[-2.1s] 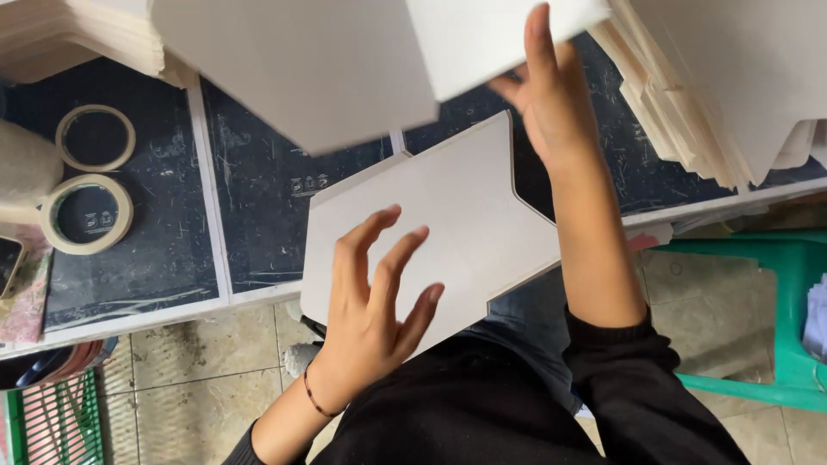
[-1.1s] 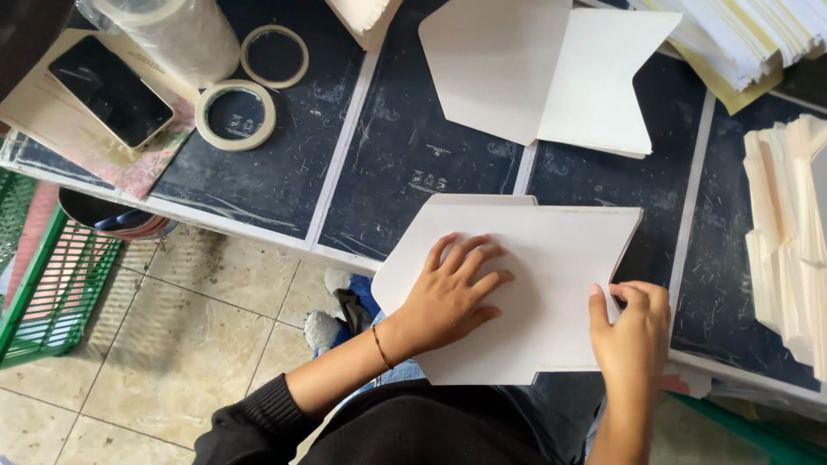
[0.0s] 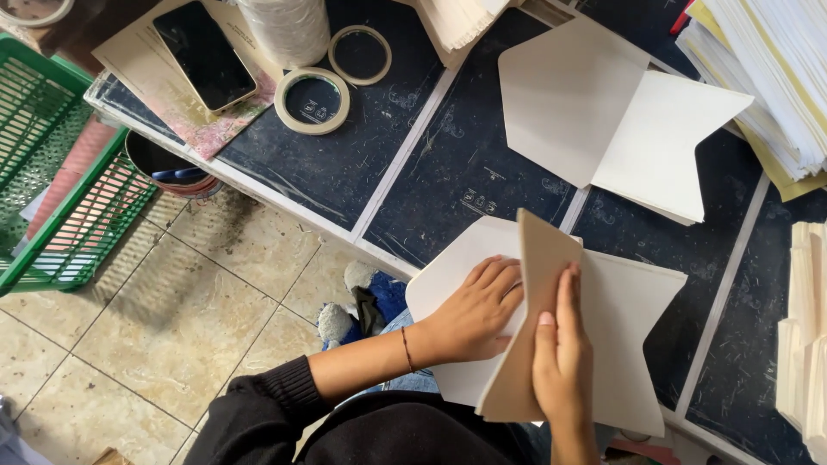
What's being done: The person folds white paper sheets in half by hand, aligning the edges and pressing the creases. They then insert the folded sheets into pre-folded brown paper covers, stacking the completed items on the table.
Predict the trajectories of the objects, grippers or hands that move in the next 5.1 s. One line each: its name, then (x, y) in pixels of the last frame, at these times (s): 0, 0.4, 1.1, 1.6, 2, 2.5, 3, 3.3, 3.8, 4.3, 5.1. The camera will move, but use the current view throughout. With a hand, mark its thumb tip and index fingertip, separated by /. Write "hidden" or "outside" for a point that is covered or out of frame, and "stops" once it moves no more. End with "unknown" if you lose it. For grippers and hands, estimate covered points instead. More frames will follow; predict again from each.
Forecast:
bunch of creased cream-white envelope blanks: (543, 316) (504, 307) (509, 309) (530, 316) (537, 320) (515, 317) (558, 327) (546, 322) (525, 303) (508, 306) (526, 319)
stack of flat white envelope blanks: (569, 336) (568, 333) (564, 324) (582, 333) (570, 328) (554, 321) (560, 330) (575, 331) (577, 330) (559, 324) (541, 325)
left hand: (523, 332)/(532, 286) (479, 267)/(498, 218) (542, 352)/(570, 315) (546, 362)/(585, 324) (559, 359)/(587, 329) (535, 347)/(559, 321) (535, 345)/(561, 318) (540, 345)/(562, 317) (494, 276)/(493, 222) (536, 357)/(575, 343) (512, 338)/(552, 318)
right hand: (548, 318)/(571, 272) (510, 312)/(537, 272) (571, 321)/(582, 298) outside (598, 341)/(646, 331) (599, 342)/(641, 348) (675, 374)/(648, 344) (621, 327)/(628, 290) (508, 309)/(550, 277) (604, 352)/(631, 349) (654, 358)/(644, 349)

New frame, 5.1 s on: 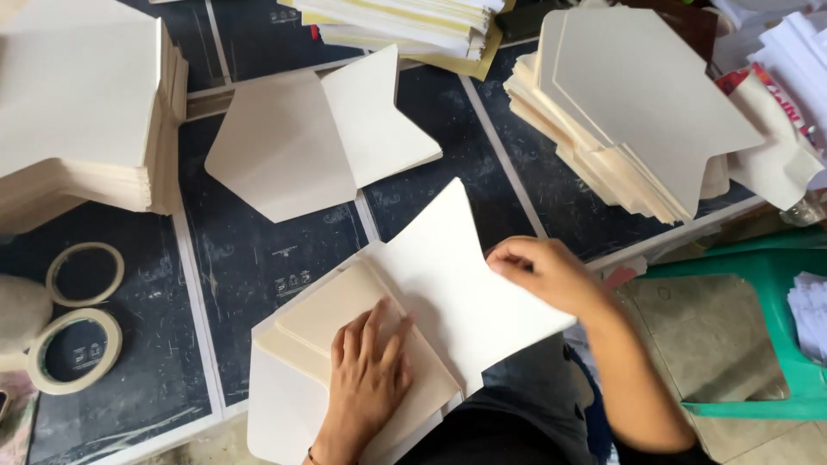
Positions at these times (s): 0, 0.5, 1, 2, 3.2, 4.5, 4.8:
bunch of creased cream-white envelope blanks: (394, 336) (369, 350) (371, 345) (391, 350) (372, 354) (372, 356) (353, 351)
stack of flat white envelope blanks: (407, 329) (441, 304) (438, 298) (421, 319) (473, 288) (508, 286) (463, 300)
left hand: (401, 357)/(407, 317) (384, 347)/(378, 328) (411, 348)/(427, 304) (420, 362)/(430, 336) (423, 357)/(429, 313) (427, 356)/(431, 331) (379, 370)/(368, 346)
right hand: (492, 272)/(485, 269) (388, 325)/(386, 269) (450, 292)/(446, 265) (484, 288)/(498, 267) (453, 299)/(442, 274) (453, 291)/(440, 267) (403, 335)/(393, 285)

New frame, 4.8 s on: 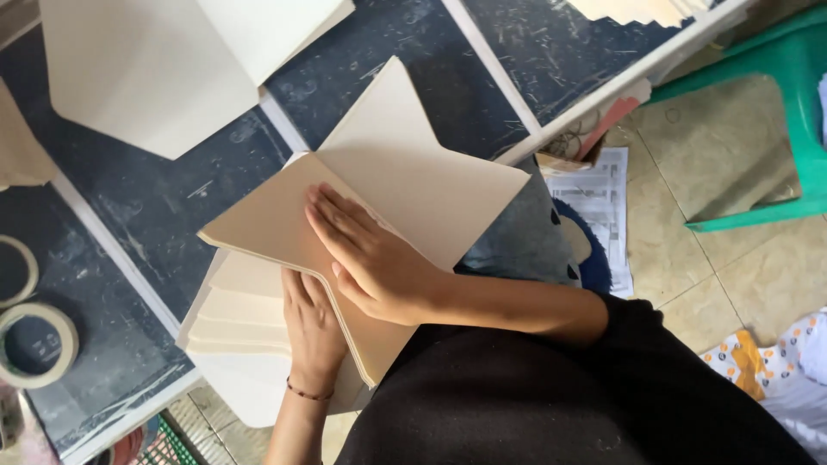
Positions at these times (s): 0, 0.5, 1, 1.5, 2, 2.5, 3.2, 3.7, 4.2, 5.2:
bunch of creased cream-white envelope blanks: (310, 278) (296, 302) (358, 243) (312, 208) (119, 25) (142, 64) stops
bunch of creased cream-white envelope blanks: hidden hidden hidden hidden hidden hidden (326, 265) (335, 248) (326, 275) (320, 266)
stack of flat white envelope blanks: (394, 207) (368, 207) (368, 207) (368, 207) (368, 207) (340, 231) (356, 226) (362, 217) (364, 229) (382, 221)
left hand: (344, 289)/(326, 269) (121, 395)/(113, 382) (302, 291)/(354, 222) (238, 448)/(275, 314) (355, 272)/(330, 230) (385, 261)/(362, 214) (318, 268)/(252, 240) (382, 258)/(373, 210) (356, 278)/(365, 243) (265, 291)/(212, 268)
right hand: (339, 260)/(305, 210) (352, 235)/(328, 191) (475, 339)/(397, 243) (411, 215)/(382, 165) (340, 55)/outside (433, 180)/(443, 148) (345, 263)/(307, 211) (433, 178)/(429, 139) (432, 179)/(444, 152) (311, 287)/(300, 220)

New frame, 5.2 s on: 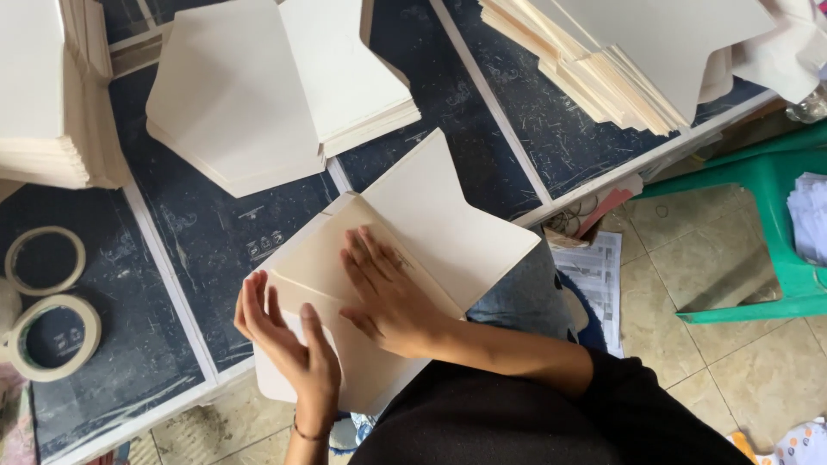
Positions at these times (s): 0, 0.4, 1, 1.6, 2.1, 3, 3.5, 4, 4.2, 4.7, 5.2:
bunch of creased cream-white envelope blanks: (355, 291) (356, 296) (364, 299) (347, 305) (342, 303) (359, 301) (333, 308) (334, 303) (331, 310) (363, 297) (330, 314)
stack of flat white envelope blanks: (413, 258) (402, 258) (397, 268) (413, 256) (401, 248) (416, 241) (402, 254) (406, 250) (396, 252) (376, 292) (405, 255)
left hand: (306, 305)/(265, 278) (420, 299)/(428, 265) (399, 308)/(405, 285) (384, 320)/(363, 275) (399, 301)/(387, 250) (383, 317)/(379, 276) (327, 322)/(276, 277) (402, 311)/(420, 274) (394, 316)/(413, 286) (381, 322)/(398, 290) (380, 319)/(384, 300)
right hand: (342, 310)/(343, 248) (453, 235)/(473, 189) (461, 234)/(472, 207) (382, 273)/(366, 224) (415, 254)/(395, 229) (448, 223)/(436, 230) (358, 304)/(345, 255) (454, 241)/(468, 212) (458, 239)/(473, 213) (470, 219)/(463, 215) (372, 276)/(355, 225)

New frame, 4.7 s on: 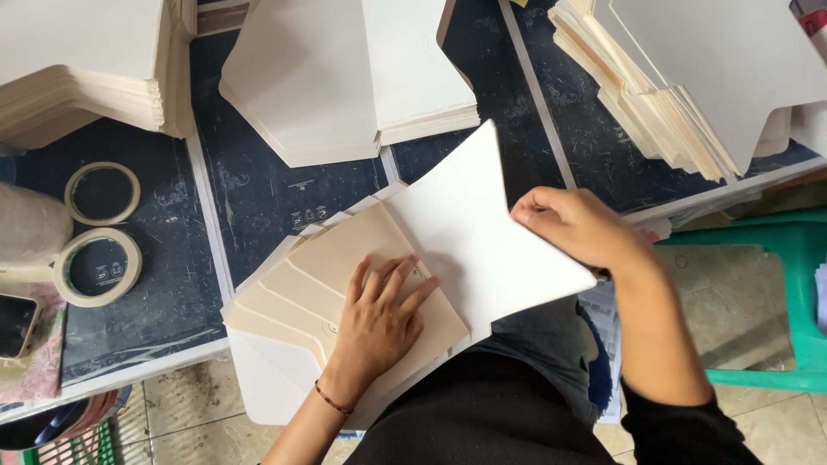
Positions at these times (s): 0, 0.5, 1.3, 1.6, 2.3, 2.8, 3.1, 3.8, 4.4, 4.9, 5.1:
bunch of creased cream-white envelope blanks: (394, 284) (360, 295) (360, 299) (399, 283) (430, 234) (359, 49) (352, 69) stops
stack of flat white envelope blanks: (420, 278) (457, 247) (480, 248) (480, 248) (480, 248) (480, 248) (420, 257) (425, 258) (446, 244) (441, 244) (437, 246)
left hand: (412, 311)/(433, 283) (411, 307)/(417, 290) (217, 355)/(258, 341) (297, 335)/(273, 264) (442, 347)/(391, 255) (427, 285)/(420, 249) (429, 289)/(422, 264) (427, 287)/(422, 261) (399, 280)/(371, 238) (438, 285)/(431, 235) (437, 286)/(454, 248)
right hand: (520, 226)/(512, 222) (418, 262)/(412, 211) (381, 294)/(390, 239) (479, 250)/(450, 226) (509, 282)/(502, 230) (474, 121)/(496, 68) (500, 236)/(517, 212) (521, 228)/(497, 221) (411, 273)/(410, 220) (464, 242)/(457, 213) (507, 238)/(520, 206)

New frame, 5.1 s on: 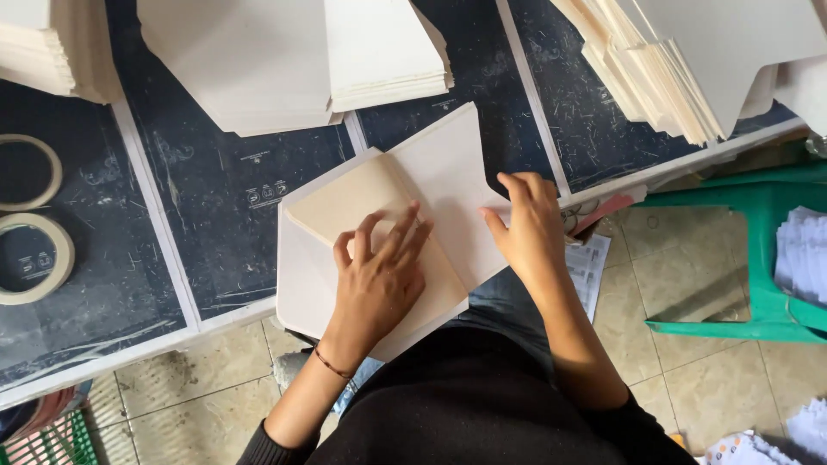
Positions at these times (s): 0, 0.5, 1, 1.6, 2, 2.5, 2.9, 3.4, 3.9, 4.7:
stack of flat white envelope blanks: (407, 232) (391, 247) (365, 269) (417, 233) (427, 222) (400, 206) (362, 237) (350, 249) (351, 254) (387, 236)
left hand: (412, 267)/(428, 226) (386, 281)/(408, 244) (384, 279)/(409, 243) (301, 256)/(261, 225) (408, 267)/(430, 214) (412, 265)/(428, 239) (408, 270)/(404, 230) (407, 271)/(402, 230) (407, 277)/(400, 238) (393, 268)/(389, 223)
right hand: (484, 212)/(498, 178) (484, 216)/(494, 193) (449, 209)/(437, 190) (373, 263)/(371, 213) (463, 212)/(467, 179) (460, 225)/(483, 187) (465, 224)/(486, 188) (466, 223)/(488, 189) (491, 216)/(485, 194) (376, 251)/(371, 192)

